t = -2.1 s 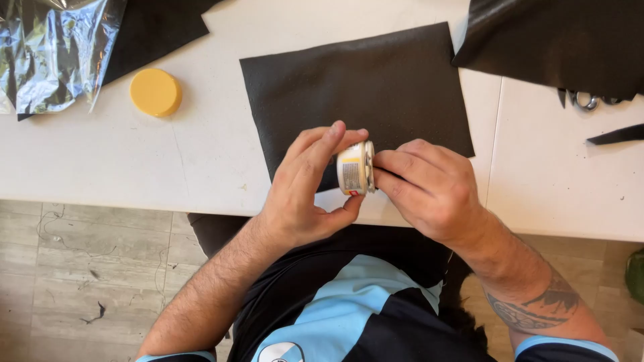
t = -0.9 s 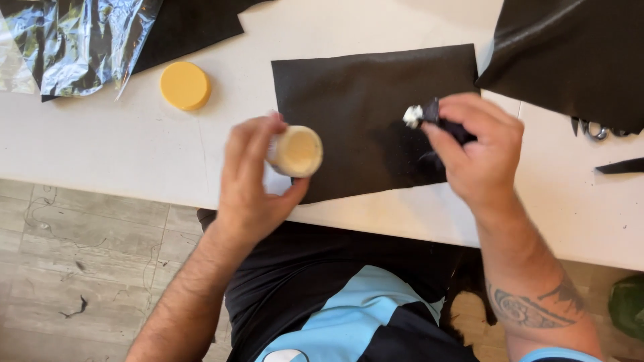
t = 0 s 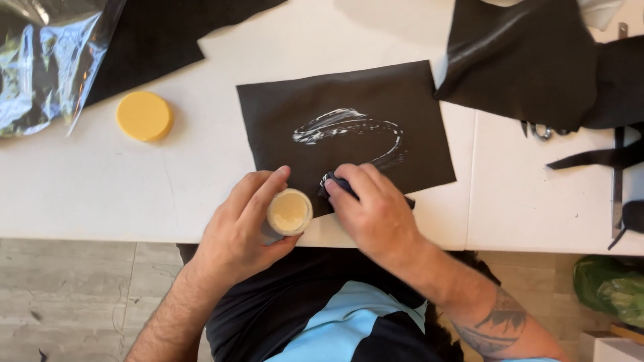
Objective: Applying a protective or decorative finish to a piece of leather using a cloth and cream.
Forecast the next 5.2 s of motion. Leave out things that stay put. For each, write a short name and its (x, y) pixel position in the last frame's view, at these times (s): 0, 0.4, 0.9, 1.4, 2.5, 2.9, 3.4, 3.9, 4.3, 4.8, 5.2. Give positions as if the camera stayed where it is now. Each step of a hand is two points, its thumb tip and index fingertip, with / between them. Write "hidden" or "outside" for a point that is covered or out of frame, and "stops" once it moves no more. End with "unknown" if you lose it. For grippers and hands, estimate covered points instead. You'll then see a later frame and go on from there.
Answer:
small open jar of cream: (288, 213) (288, 213) (287, 210) (288, 213) (291, 196) (345, 182) (208, 162) (188, 145) stops
small dark cloth: (338, 185) (335, 189) hidden hidden (381, 179) (378, 206) (404, 156) (262, 126) (298, 179) (296, 205) (293, 172)
left hand: (295, 225)/(285, 164) (299, 222)/(285, 165) (300, 220)/(283, 157) (300, 222)/(284, 161) (296, 201)/(276, 157) (345, 192)/(358, 179) (223, 173)/(170, 117) (237, 196)/(228, 186) (245, 202)/(244, 212) (255, 207)/(253, 218) (247, 201)/(244, 219)
right hand: (331, 190)/(329, 184) (323, 195)/(326, 195) (318, 169)/(325, 173) (312, 101)/(325, 112) (361, 177)/(360, 164) (345, 199)/(344, 196) (391, 150)/(392, 144) (261, 116)/(259, 112) (285, 183)/(281, 180) (273, 213)/(281, 216) (289, 185)/(290, 179)

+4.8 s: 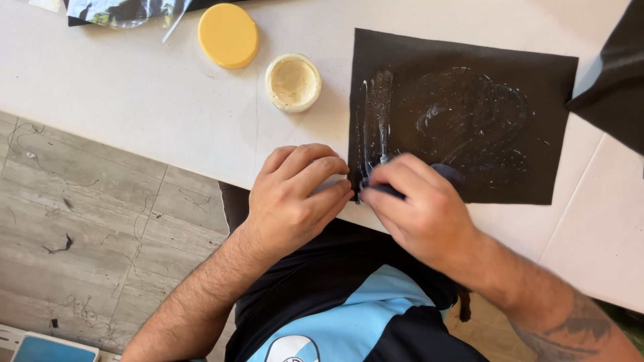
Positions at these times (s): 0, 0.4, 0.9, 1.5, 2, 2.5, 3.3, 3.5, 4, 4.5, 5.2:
small dark cloth: (392, 187) (389, 148) (372, 107) (488, 77) (505, 149) (550, 208) (538, 206) (528, 202) (538, 204) (531, 204) (544, 135)
large glossy black leather offcut: (617, 82) (617, 82) (617, 82) (617, 82) (617, 82) (640, 85) outside outside outside outside outside
left hand: (351, 178)/(343, 188) (343, 168)/(334, 186) (349, 175)/(337, 189) (356, 177)/(345, 188) (363, 186)/(361, 195) outside outside unknown
right hand: (365, 188)/(370, 194) (380, 160)/(385, 155) (364, 112)/(370, 115) (505, 74)/(495, 69) (515, 137)/(518, 152) (529, 180)/(532, 194) (522, 186)/(522, 201) (506, 182)/(506, 188) (514, 182)/(518, 188) (517, 194)/(524, 190) (539, 140)/(536, 138)

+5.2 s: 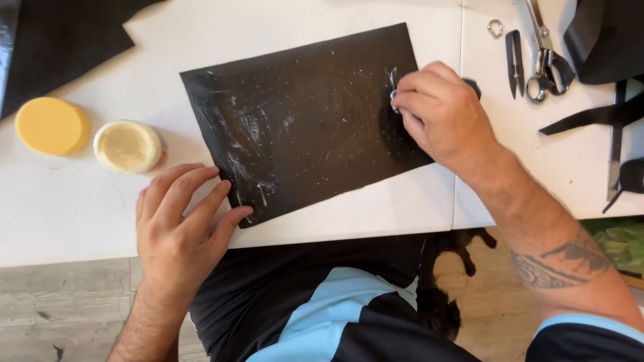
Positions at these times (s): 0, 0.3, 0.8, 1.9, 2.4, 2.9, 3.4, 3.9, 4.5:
small dark cloth: (401, 99) (415, 148) (491, 38) (402, 56) (348, 65) (287, 71) (232, 178) (274, 160) (322, 176)
left hand: (249, 198)/(227, 190) (251, 196)/(229, 190) (249, 196)/(230, 193) (248, 196)/(228, 192) (246, 196)/(225, 191) (239, 198)/(222, 189) (227, 198)/(218, 192) (195, 216)/(204, 203) (221, 201)/(228, 203)
right hand: (400, 104)/(394, 103) (419, 147)/(411, 154) (424, 48)/(410, 60) (406, 60)/(393, 55) (358, 62)/(348, 50) (278, 76)/(270, 68) (243, 173)/(236, 181) (237, 200)/(240, 210) (332, 182)/(326, 181)

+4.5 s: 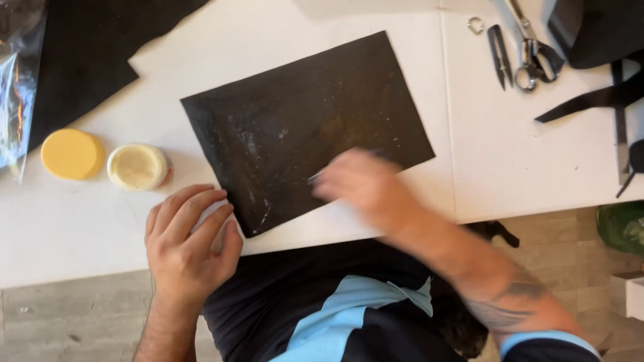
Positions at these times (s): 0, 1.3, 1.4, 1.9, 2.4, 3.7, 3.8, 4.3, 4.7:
small dark cloth: (320, 179) (298, 173) (299, 189) (262, 179) (312, 114) (357, 53) (350, 54) (411, 67) (320, 116)
rectangular black leather sheet: (312, 131) (312, 131) (312, 131) (312, 131) (312, 131) (312, 131) (312, 131) (339, 126) (361, 126)
left hand: (226, 209)/(232, 211) (219, 211)/(227, 209) (217, 213)/(227, 208) (209, 220)/(224, 210) (210, 220)/(229, 209) (218, 225)/(235, 210) (220, 227)/(238, 212) (320, 258)/(305, 229) (288, 237)/(272, 213)
right hand: (330, 184)/(324, 183) (267, 219)/(268, 224) (303, 193)/(298, 200) (276, 180)/(274, 184) (320, 116)/(317, 113) (347, 60)/(340, 52) (340, 60)/(331, 53) (402, 65)/(400, 46) (310, 127)/(303, 117)

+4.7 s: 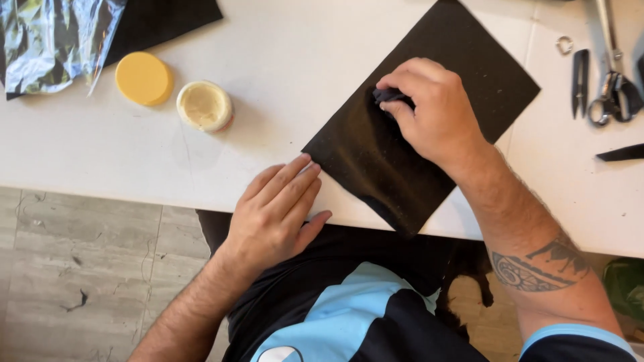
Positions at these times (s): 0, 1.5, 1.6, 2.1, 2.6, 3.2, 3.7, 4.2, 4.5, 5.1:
small dark cloth: (390, 97) hidden hidden hidden (445, 85) (394, 175) (421, 178) (453, 181) (513, 180) (376, 187)
rectangular black leather sheet: (421, 119) (421, 119) (421, 119) (421, 119) (421, 119) (421, 119) (421, 119) (421, 119) (430, 108) (429, 97)
left hand: (333, 208)/(322, 181) (332, 212)/(324, 176) (332, 214)/(324, 177) (334, 214)/(324, 176) (339, 231)/(335, 178) (344, 223)/(338, 176) (343, 224)/(336, 177) (384, 224)/(377, 205) (388, 177)/(390, 188) (354, 201)/(361, 191)
right hand: (376, 106)/(373, 94) (373, 102)/(364, 103) (392, 80)/(381, 80) (406, 97)/(394, 104) (366, 162)/(365, 165) (426, 157)/(421, 155) (446, 180)/(438, 196) (456, 189)/(460, 182) (504, 174)/(508, 167) (371, 180)/(368, 185)

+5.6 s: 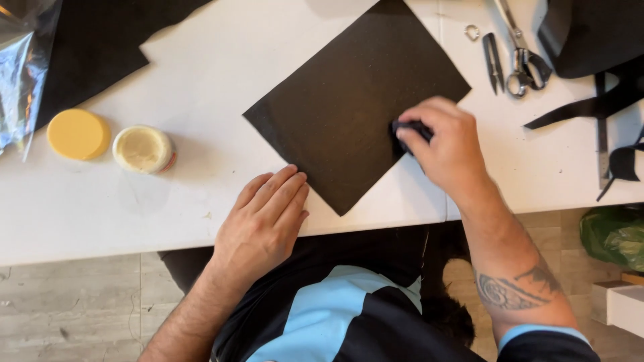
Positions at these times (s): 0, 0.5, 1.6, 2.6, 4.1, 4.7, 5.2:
small dark cloth: (414, 132) (452, 59) (419, 26) (496, 109) (419, 87) (293, 121) hidden
rectangular black leather sheet: (359, 103) (359, 103) (359, 103) (356, 121) (343, 129) stops
left hand: (307, 208)/(307, 189) (307, 206)/(310, 186) (330, 197)/(337, 199) (326, 226)/(315, 207) (310, 223)/(283, 155) (309, 226)/(283, 164) (311, 228)/(283, 164)
right hand: (401, 129)/(402, 120) (439, 70)/(434, 63) (411, 32)/(414, 23) (477, 110)/(478, 99) (398, 96)/(398, 91) (308, 110)/(317, 110) unknown

